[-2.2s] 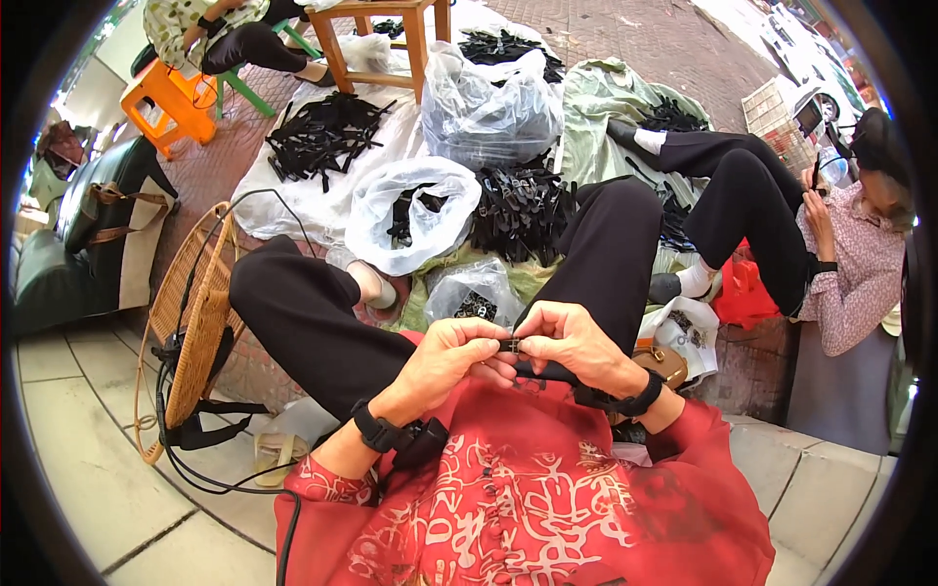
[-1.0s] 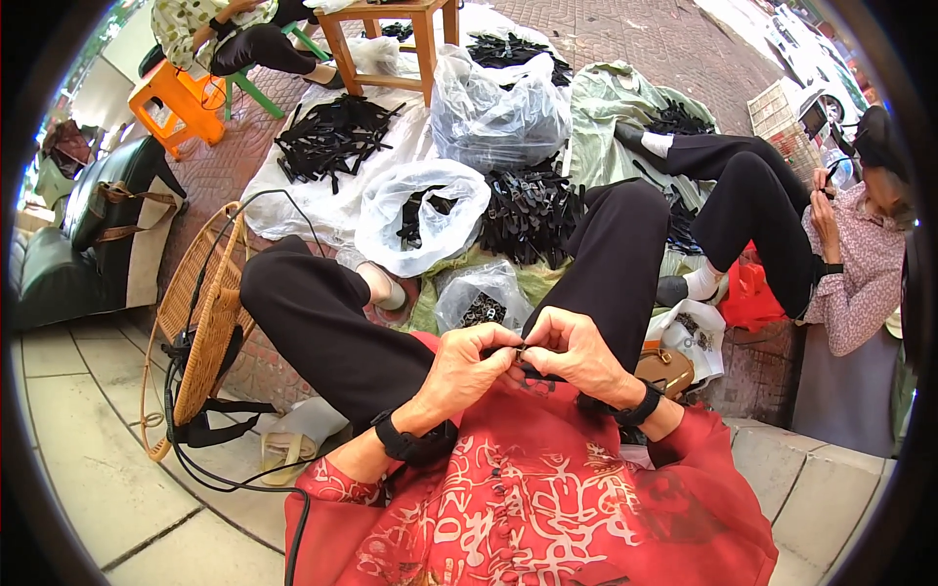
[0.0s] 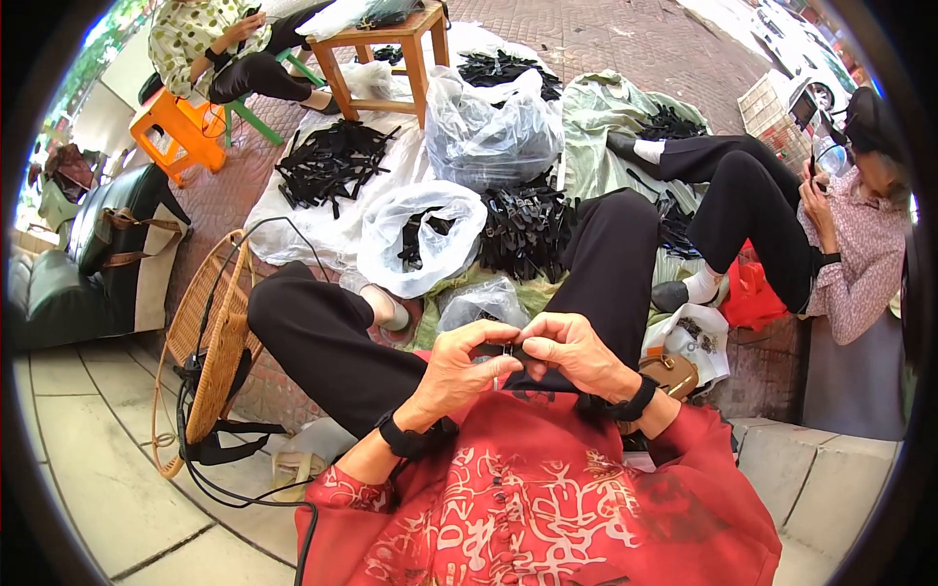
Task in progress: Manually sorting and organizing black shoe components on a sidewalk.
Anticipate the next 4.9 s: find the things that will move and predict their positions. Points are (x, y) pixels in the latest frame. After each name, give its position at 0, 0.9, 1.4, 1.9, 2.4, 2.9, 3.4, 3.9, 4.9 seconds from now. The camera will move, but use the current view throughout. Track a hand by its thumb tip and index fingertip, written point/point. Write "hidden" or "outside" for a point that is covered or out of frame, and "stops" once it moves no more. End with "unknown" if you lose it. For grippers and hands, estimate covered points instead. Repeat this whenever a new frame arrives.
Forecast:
black shoe strap with small buckle: (514, 350) (519, 394) (527, 412) (528, 386) (557, 399) (557, 396) (545, 315) (545, 311) (508, 308)
left hand: (517, 359)/(515, 333) (525, 399)/(518, 386) (528, 422)/(519, 409) (535, 402)/(525, 385) (532, 410)/(537, 417) (531, 411)/(556, 400) (544, 352)/(533, 300) (534, 326)/(536, 293) (514, 328)/(502, 317)
right hand: (528, 344)/(523, 344) (534, 389)/(543, 391) (544, 405)/(556, 401) (545, 388)/(546, 402) (571, 386)/(569, 402) (578, 370)/(590, 392) (573, 299)/(568, 302) (563, 284)/(546, 289) (532, 305)/(527, 299)

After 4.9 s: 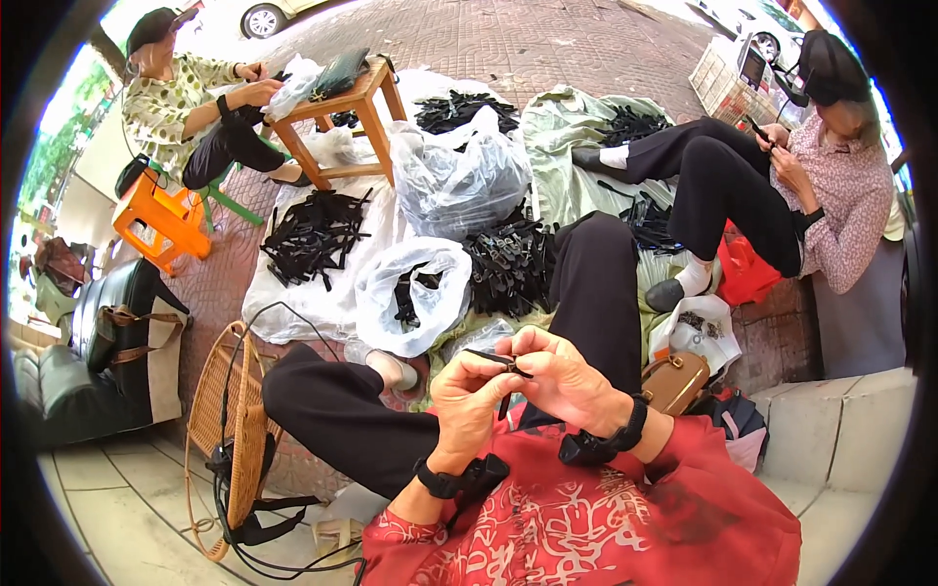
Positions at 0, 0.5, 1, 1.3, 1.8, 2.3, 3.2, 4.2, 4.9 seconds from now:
black shoe strap with small buckle: (503, 362) (509, 360) (509, 352) (521, 359) (523, 365) (529, 360) (537, 366) (551, 384) (541, 383)
left hand: (513, 378)/(500, 370) (516, 377)/(510, 366) (512, 370)/(511, 359) (514, 370)/(515, 354) (525, 375)/(521, 356) (526, 370)/(526, 357) (542, 371)/(539, 385) (535, 401)/(541, 404) (534, 391)/(536, 384)
right hand: (524, 356)/(519, 350) (535, 350)/(519, 352) (532, 357)/(520, 347) (532, 355)/(516, 344) (537, 370)/(517, 357) (540, 358)/(528, 349) (541, 356)/(545, 368) (546, 382)/(553, 398) (551, 378)/(545, 385)

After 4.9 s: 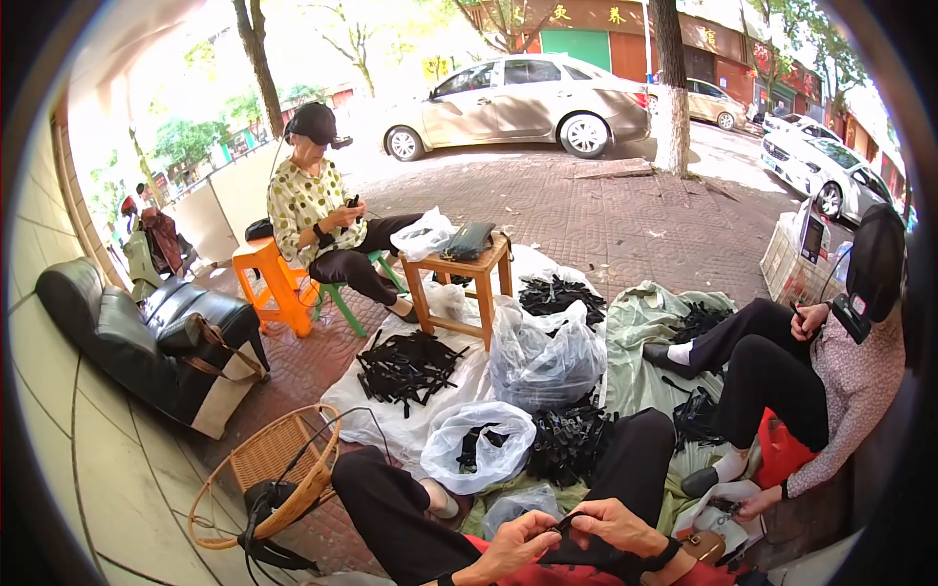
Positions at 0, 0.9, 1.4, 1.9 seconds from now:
black shoe strap with small buckle: (564, 524) (563, 508) (576, 501) (586, 505)
left hand: (557, 529)/(560, 525) (552, 514)/(559, 519) (565, 507)/(570, 514) (583, 511)/(583, 520)
right hand: (573, 522)/(567, 528) (568, 503)/(565, 496) (571, 496)/(574, 500) (585, 499)/(594, 510)

